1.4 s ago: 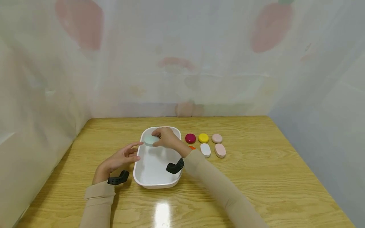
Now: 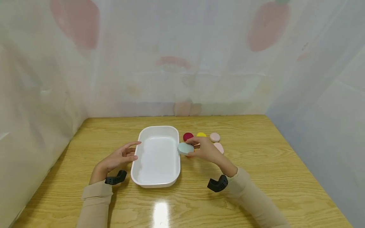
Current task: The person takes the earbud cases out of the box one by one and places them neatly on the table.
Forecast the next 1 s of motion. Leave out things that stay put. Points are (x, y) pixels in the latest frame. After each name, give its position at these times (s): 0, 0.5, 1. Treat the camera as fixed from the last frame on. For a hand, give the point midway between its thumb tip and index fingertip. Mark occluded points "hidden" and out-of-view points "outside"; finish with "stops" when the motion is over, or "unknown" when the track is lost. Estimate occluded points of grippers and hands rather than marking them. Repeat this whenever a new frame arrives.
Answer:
mint green earbud case: (186, 149) (191, 159) (191, 167)
right hand: (185, 150) (191, 160) (190, 168)

